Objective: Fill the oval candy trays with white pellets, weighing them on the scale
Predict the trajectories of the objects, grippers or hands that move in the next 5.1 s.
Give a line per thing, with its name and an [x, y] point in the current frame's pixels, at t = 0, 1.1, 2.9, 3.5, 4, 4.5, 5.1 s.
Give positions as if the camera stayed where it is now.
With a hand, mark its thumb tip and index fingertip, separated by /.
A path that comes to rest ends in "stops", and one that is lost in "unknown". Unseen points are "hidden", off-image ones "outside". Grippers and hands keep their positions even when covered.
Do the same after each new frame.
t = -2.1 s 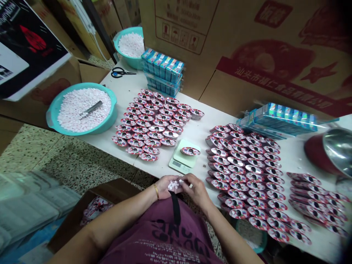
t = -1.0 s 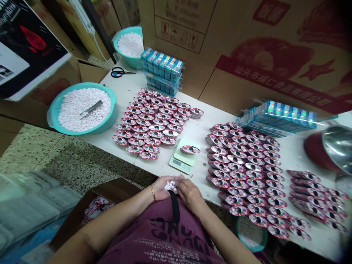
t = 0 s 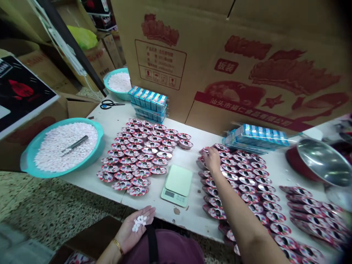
oval candy tray: [207, 152] [181, 184] stops
handful of white pellets: [140, 222] [156, 219] hidden [161, 219] [163, 228] [163, 226] [154, 221]
left hand: [145, 211]/[150, 207] [159, 202]/[168, 204] unknown
right hand: [203, 151]/[203, 148] [167, 212]/[161, 206] [170, 235]/[164, 226] [185, 189]/[182, 185] [169, 232]/[164, 220] [171, 231]/[166, 233] [184, 185]/[183, 176]

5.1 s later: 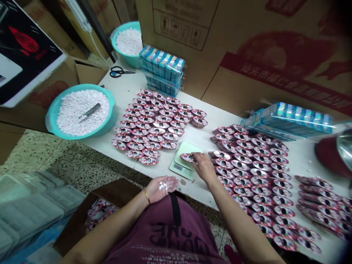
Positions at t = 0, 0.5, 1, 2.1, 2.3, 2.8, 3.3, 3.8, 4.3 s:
oval candy tray: [188, 158] [196, 126] stops
oval candy tray: hidden hidden [224, 190] [193, 160] [193, 160] [193, 160] [193, 160] [192, 158] [194, 132]
handful of white pellets: [163, 186] [151, 183] [162, 186] [166, 193] [169, 188] [167, 188] [168, 189] [168, 190] hidden
left hand: [167, 177]/[175, 178] [155, 176]/[161, 174] [167, 178]/[174, 179] [171, 181]/[179, 185] [175, 179]/[181, 183] [171, 178]/[179, 181] [175, 180]/[182, 187] [173, 181]/[179, 184] [173, 187]/[175, 185]
right hand: [194, 161]/[193, 152] [216, 150]/[216, 145] [223, 195]/[223, 194] [172, 197]/[167, 194] [186, 180]/[181, 177] [189, 178]/[185, 172] [176, 197]/[169, 194] [199, 167]/[195, 162] [201, 187]/[198, 179]

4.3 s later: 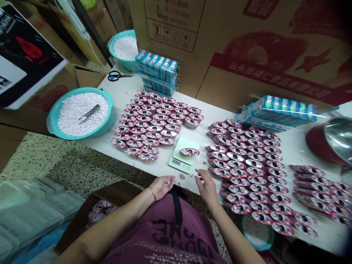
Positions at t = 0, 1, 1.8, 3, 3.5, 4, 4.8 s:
oval candy tray: hidden [217, 171] [194, 160] [197, 159] stops
handful of white pellets: hidden hidden hidden hidden hidden [78, 121] [175, 182]
left hand: [172, 181]/[174, 178] [162, 174]/[162, 169] [178, 163]/[179, 157] [99, 128]/[94, 128] [97, 123]/[94, 124] [74, 114]/[75, 115] [179, 173]/[182, 175]
right hand: [198, 178]/[195, 171] [220, 167]/[220, 163] [203, 165]/[201, 165] [207, 162]/[204, 159] [206, 167]/[204, 164] [194, 184]/[194, 180] [180, 183]/[176, 180]

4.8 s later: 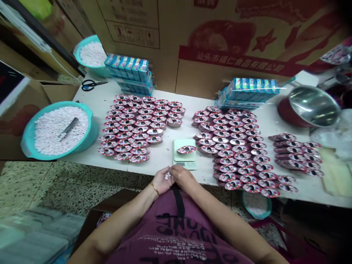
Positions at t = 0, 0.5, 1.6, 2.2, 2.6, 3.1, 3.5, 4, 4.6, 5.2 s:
handful of white pellets: [168, 176] [167, 164] [170, 166] [180, 183] [181, 177] [173, 177] [174, 180] [175, 184] [173, 172] [156, 180]
left hand: [171, 167]/[173, 168] [166, 158]/[170, 157] [171, 160]/[176, 159] [180, 187]/[183, 181] [181, 181]/[187, 172] [174, 180]/[179, 170] [177, 187]/[184, 176] [177, 186]/[184, 175] [176, 175]/[181, 165] [159, 179]/[164, 170]
right hand: [172, 176]/[168, 173] [189, 149]/[186, 148] [191, 152]/[186, 149] [182, 186]/[179, 183] [186, 175]/[185, 175] [185, 170]/[180, 167] [180, 186]/[175, 184] [181, 186]/[178, 185] [190, 161]/[188, 160] [200, 151]/[197, 148]

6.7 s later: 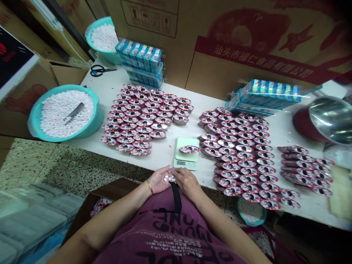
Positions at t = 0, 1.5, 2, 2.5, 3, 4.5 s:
oval candy tray: [189, 150] [188, 149] [178, 125] stops
oval candy tray: hidden hidden [212, 150] [212, 152] [188, 153] [188, 153]
handful of white pellets: [169, 177] [166, 179] [152, 178] [161, 173] [167, 173] [167, 178]
left hand: [170, 167]/[178, 169] [173, 172]/[176, 175] [157, 169]/[161, 171] [164, 167]/[168, 166] [167, 162]/[175, 164] [172, 171]/[175, 173]
right hand: [176, 178]/[172, 174] [193, 154]/[192, 145] [189, 130]/[189, 124] [213, 157]/[213, 158] [176, 171]/[172, 166] [194, 153]/[191, 151]

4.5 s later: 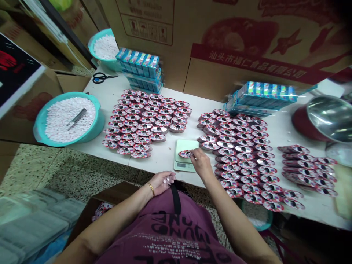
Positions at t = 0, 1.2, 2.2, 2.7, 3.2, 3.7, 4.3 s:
handful of white pellets: hidden hidden hidden hidden hidden [160, 171] [171, 165]
left hand: [172, 173]/[175, 175] [157, 164]/[161, 163] [87, 121]/[80, 121] unknown
right hand: [193, 155]/[190, 153] [198, 157]/[194, 153] [193, 182]/[192, 176] [191, 183]/[188, 178] [181, 181]/[177, 177] [163, 178]/[159, 172] [189, 158]/[186, 156]

